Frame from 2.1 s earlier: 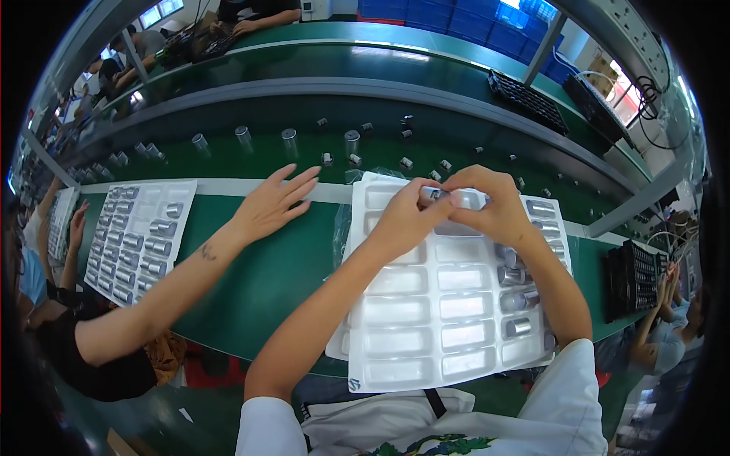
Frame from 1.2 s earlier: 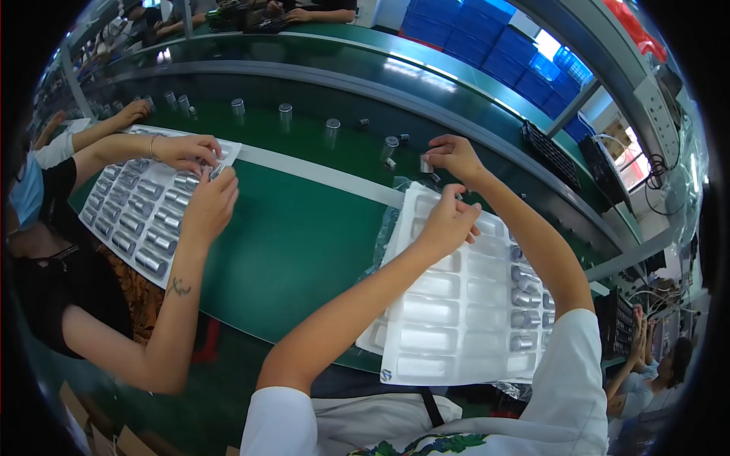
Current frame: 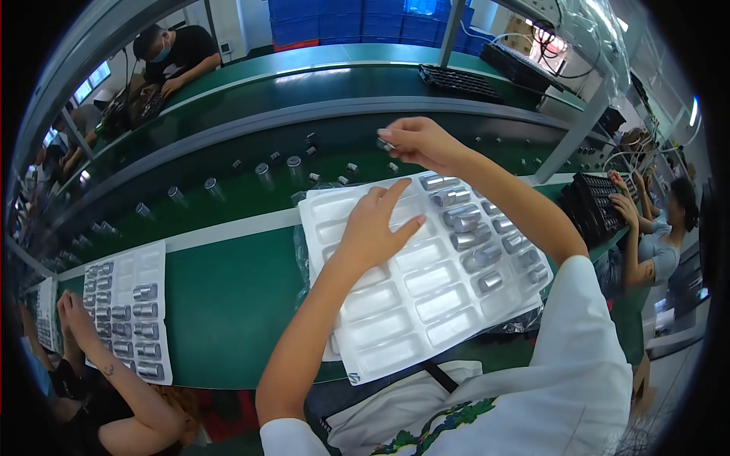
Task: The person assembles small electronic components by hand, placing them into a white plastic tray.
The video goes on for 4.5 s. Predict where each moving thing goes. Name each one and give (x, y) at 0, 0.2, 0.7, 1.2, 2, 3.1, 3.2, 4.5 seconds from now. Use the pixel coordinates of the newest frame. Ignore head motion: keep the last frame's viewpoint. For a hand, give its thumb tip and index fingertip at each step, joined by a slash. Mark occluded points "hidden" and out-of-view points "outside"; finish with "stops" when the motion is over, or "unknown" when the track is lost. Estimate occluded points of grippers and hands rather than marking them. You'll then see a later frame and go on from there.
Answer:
silver cylindrical shell: (452, 197) (452, 197) (434, 218) (394, 183) (401, 202) (339, 158) (338, 158) (303, 162)
small metal insert: (387, 144) (429, 150) (415, 153) (420, 166) (416, 198) hidden hidden hidden
left hand: (417, 217)/(405, 186) (444, 210)/(424, 179) (430, 214)/(428, 198) (389, 182)/(391, 175) (408, 213)/(398, 191) (415, 194)/(413, 205) (416, 195)/(414, 207) (425, 207)/(410, 174)
right hand: (383, 136)/(380, 142) (433, 138)/(426, 139) (421, 156)/(414, 145) (424, 179)/(424, 150) (426, 211)/(421, 188) (333, 163)/(334, 148) (333, 165)/(333, 150) (396, 137)/(393, 136)

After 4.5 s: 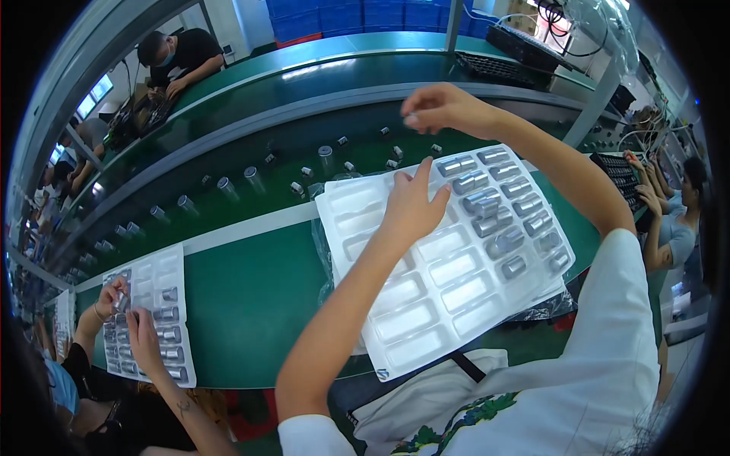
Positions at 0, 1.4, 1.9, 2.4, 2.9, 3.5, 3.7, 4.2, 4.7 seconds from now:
silver cylindrical shell: (449, 168) (405, 166) (418, 165) (419, 174) (407, 181) (336, 144) (330, 148) (312, 157) (290, 170)
small metal insert: (409, 119) (439, 143) (440, 154) (442, 168) hidden hidden hidden hidden hidden
left hand: (444, 192)/(427, 159) (402, 166)/(402, 159) (420, 168)/(416, 169) (428, 172)/(427, 172) (430, 176)/(431, 180) (424, 181)/(424, 179) (431, 186)/(432, 181) (432, 181)/(430, 179) (458, 199)/(436, 173)
right hand: (410, 121)/(406, 121) (448, 147)/(440, 131) (454, 161)/(449, 141) (448, 178)/(444, 162) (432, 186)/(426, 168) (343, 144)/(343, 130) (325, 164)/(322, 150) (307, 180)/(307, 172) (423, 135)/(425, 133)

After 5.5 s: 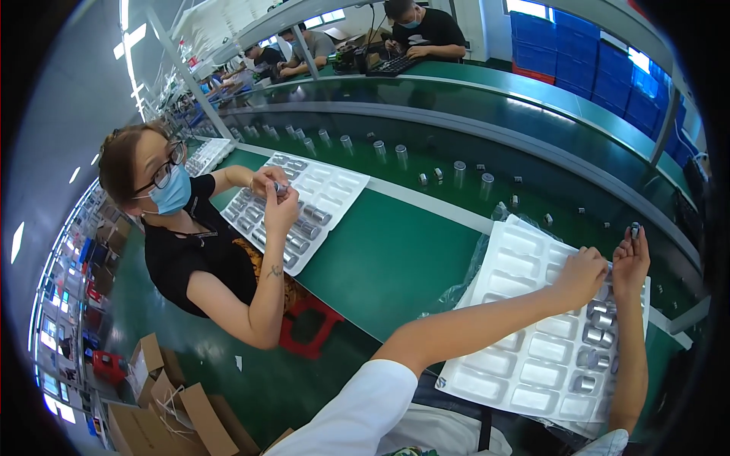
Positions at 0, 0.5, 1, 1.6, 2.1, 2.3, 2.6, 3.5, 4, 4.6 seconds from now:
silver cylindrical shell: hidden hidden (586, 252) (586, 236) (583, 248) (581, 250) (578, 252) (502, 184) (495, 182) (486, 179)
small metal insert: (634, 230) (625, 231) (619, 234) (603, 240) (590, 256) hidden hidden hidden hidden hidden
small metal insert: hidden hidden hidden hidden hidden hidden hidden (466, 196) (493, 194) (530, 191)
left hand: (599, 285)/(604, 268) (593, 275)/(600, 266) (587, 254)/(592, 245) (577, 223)/(582, 232) (589, 240)/(585, 252) (598, 264)/(581, 265) (594, 262)/(581, 264) (587, 372)/(606, 351) (597, 360)/(615, 334) (591, 330)/(609, 331)
right hand: (641, 235)/(636, 225) (634, 235)/(626, 223) (628, 240)/(622, 225) (596, 256)/(607, 234) (588, 271)/(594, 250) (585, 272)/(593, 254) (582, 270)/(586, 250) (501, 194)/(503, 179) (469, 198)/(458, 192) (522, 203)/(526, 190)

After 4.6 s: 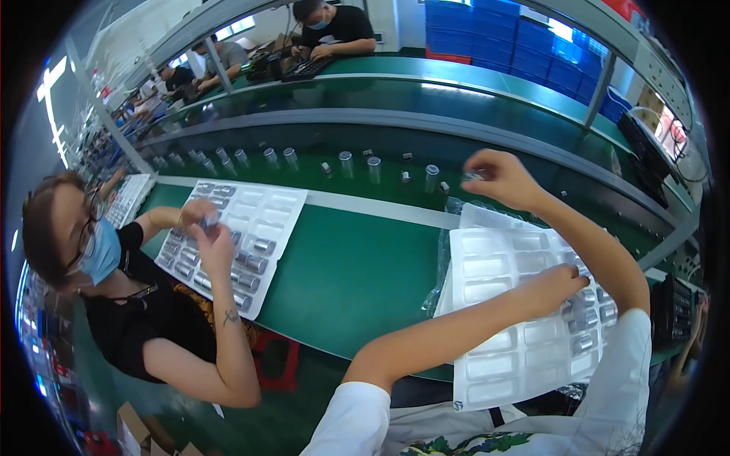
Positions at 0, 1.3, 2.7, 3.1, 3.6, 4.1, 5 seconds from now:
silver cylindrical shell: hidden (526, 205) (523, 204) (521, 211) (520, 208) (521, 203) (471, 180)
small metal insert: (473, 176) (537, 210) (525, 211) (522, 215) hidden hidden hidden
left hand: (563, 293)/(580, 288) (528, 199)/(522, 194) (508, 194)/(515, 191) (508, 197)/(515, 198) (537, 212)/(531, 209) (520, 190)/(523, 202) (565, 323)/(568, 306)
right hand: (469, 189)/(470, 175) (544, 201)/(539, 200) (530, 222)/(535, 203) (527, 226)/(528, 210) (531, 219)/(533, 201) (520, 210)/(522, 196) (465, 192)/(477, 177)

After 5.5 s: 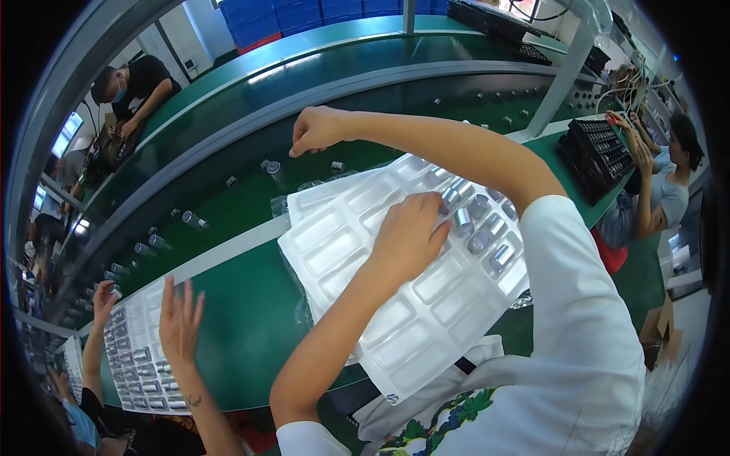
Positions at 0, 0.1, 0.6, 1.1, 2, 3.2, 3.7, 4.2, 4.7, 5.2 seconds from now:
silver cylindrical shell: hidden hidden (403, 191) (328, 195) (336, 197) (313, 155) (302, 162) (288, 173) stops
small metal insert: hidden hidden (356, 139) (354, 159) (350, 189) hidden hidden hidden hidden hidden
small metal insert: hidden hidden hidden hidden hidden hidden hidden (354, 127) (378, 135) (369, 142)
left hand: (448, 224)/(446, 205) (452, 220)/(448, 201) (412, 202)/(405, 179) (324, 194)/(327, 175) (330, 192)/(340, 185) (384, 211)/(379, 205) (395, 236)/(397, 222) (475, 226)/(465, 209) (468, 229)/(470, 218) (458, 245)/(479, 232)
right hand: (295, 158)/(302, 151) (296, 139)/(307, 138) (359, 126)/(341, 132) (360, 159)/(350, 145) (358, 203)/(348, 182) (308, 161)/(313, 151) (287, 182)/(281, 179) (358, 120)/(354, 121) (388, 124)/(381, 124) (369, 136)/(365, 137)

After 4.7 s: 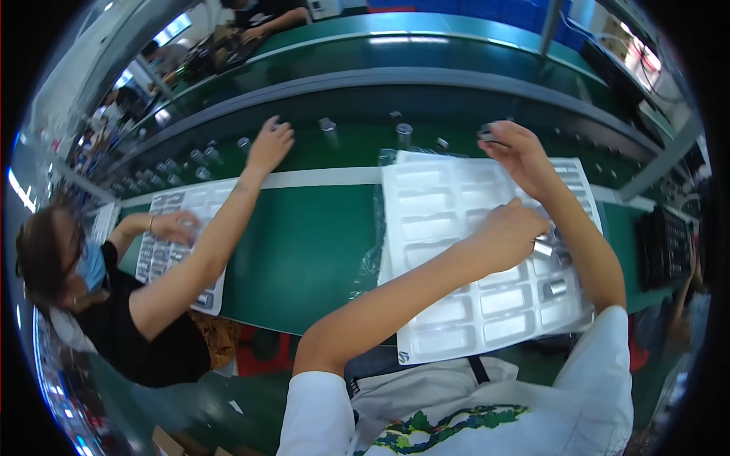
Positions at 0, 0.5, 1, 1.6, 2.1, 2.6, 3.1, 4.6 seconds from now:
silver cylindrical shell: hidden (542, 239) (526, 240) (446, 170) (464, 172) (459, 179) (448, 182) hidden
small metal insert: (487, 133) (478, 136) (480, 134) (476, 156) (479, 164) (472, 180) hidden hidden
left hand: (533, 249)/(538, 241) (520, 259)/(542, 256) (514, 254)/(528, 233) (439, 167)/(449, 157) (445, 168)/(453, 169) (451, 164)/(461, 173) (488, 181)/(491, 183) (546, 249)/(557, 242)
right hand: (499, 127)/(493, 125) (480, 131)/(475, 130) (486, 130)/(478, 125) (483, 172)/(476, 145) (482, 183)/(479, 156) (481, 198)/(474, 172) (478, 204)/(476, 174) (380, 130)/(377, 123)

